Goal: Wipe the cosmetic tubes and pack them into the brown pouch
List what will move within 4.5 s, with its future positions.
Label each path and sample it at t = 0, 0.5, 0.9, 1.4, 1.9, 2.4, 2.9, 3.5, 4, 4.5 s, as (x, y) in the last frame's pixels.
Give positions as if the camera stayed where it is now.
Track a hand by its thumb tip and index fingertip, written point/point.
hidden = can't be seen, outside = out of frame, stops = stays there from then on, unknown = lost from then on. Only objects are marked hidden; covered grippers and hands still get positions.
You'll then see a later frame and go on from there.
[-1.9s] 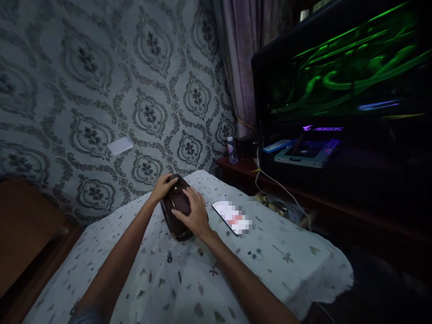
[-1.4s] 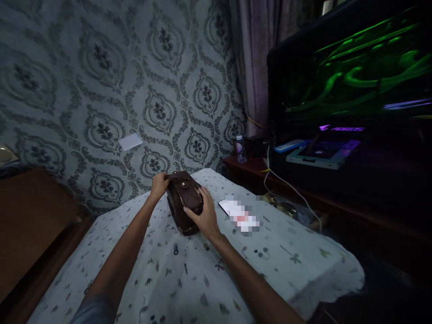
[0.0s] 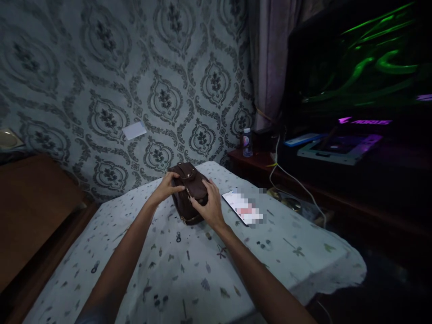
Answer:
left hand: (183, 187)/(179, 179) (179, 178)/(179, 178) (179, 176)/(181, 177) (180, 178)/(181, 178) (179, 179)/(181, 180) (180, 180)/(181, 183) (185, 186)/(183, 192) (186, 190)/(182, 196) (186, 189)/(183, 194) (200, 190)/(204, 185)
right hand: (193, 197)/(200, 180) (192, 197)/(196, 185) (193, 198)/(195, 186) (189, 191)/(195, 186) (189, 193)/(193, 186) (190, 193)/(194, 187) (190, 194)/(195, 187) (189, 198)/(195, 188) (196, 201)/(203, 182) (208, 200)/(204, 188)

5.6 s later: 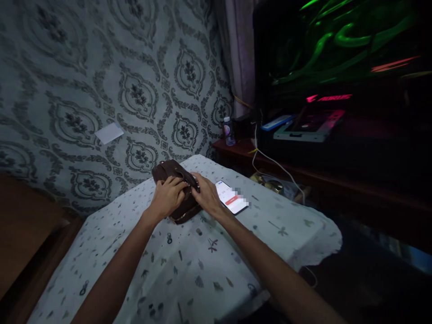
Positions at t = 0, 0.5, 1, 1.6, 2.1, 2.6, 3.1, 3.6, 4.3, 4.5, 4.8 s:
left hand: (182, 190)/(188, 186) (183, 190)/(188, 187) (179, 186)/(187, 180) (182, 192)/(187, 184) (182, 189)/(187, 183) (181, 190)/(188, 184) (181, 192)/(188, 185) (171, 196)/(185, 178) (176, 191)/(183, 185) stops
right hand: (195, 187)/(189, 174) (194, 188)/(191, 176) (195, 193)/(189, 191) (195, 196)/(188, 193) (194, 196)/(187, 192) (193, 187)/(193, 181) (194, 189)/(189, 182) stops

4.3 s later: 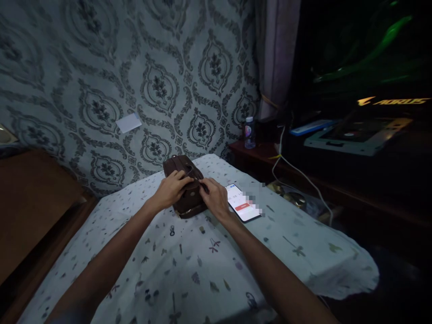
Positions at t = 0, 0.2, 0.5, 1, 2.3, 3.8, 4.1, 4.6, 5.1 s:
left hand: (185, 186)/(193, 182) (185, 186)/(192, 182) (183, 187)/(192, 183) (184, 187)/(191, 187) (188, 194)/(194, 183) (181, 190)/(173, 175) (181, 190)/(181, 185) (185, 195)/(183, 194) (185, 177)/(184, 171)
right hand: (203, 187)/(197, 182) (203, 187)/(197, 182) (203, 187)/(198, 182) (204, 185)/(200, 186) (196, 194)/(191, 182) stops

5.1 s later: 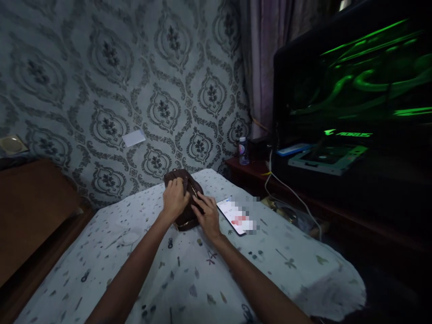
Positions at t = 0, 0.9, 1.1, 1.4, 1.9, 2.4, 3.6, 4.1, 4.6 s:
left hand: (184, 190)/(184, 184) (184, 176)/(185, 179) (185, 177)/(187, 181) (187, 181)/(188, 182) (191, 190)/(189, 182) (191, 196)/(190, 182) (193, 197)/(191, 183) (192, 197)/(190, 189) (192, 197)/(192, 191)
right hand: (194, 204)/(191, 195) (193, 205)/(189, 196) (193, 205)/(189, 196) (192, 205)/(192, 193) (194, 206)/(193, 195) (199, 204)/(194, 194) (198, 199)/(197, 190) stops

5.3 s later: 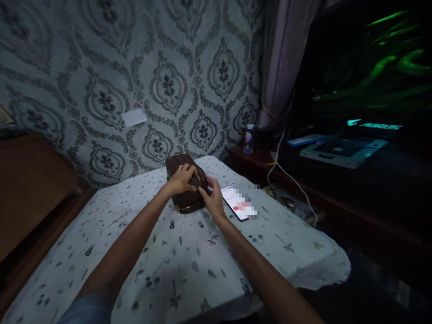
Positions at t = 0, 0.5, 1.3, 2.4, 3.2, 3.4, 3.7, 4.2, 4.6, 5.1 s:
left hand: (193, 188)/(195, 177) (187, 189)/(195, 177) (182, 188)/(194, 177) (190, 165)/(192, 166) (196, 172)/(197, 173) (198, 178)/(195, 172) (198, 179)/(195, 170) (197, 172)/(196, 173) (196, 174)/(196, 178) (199, 182)/(199, 184)

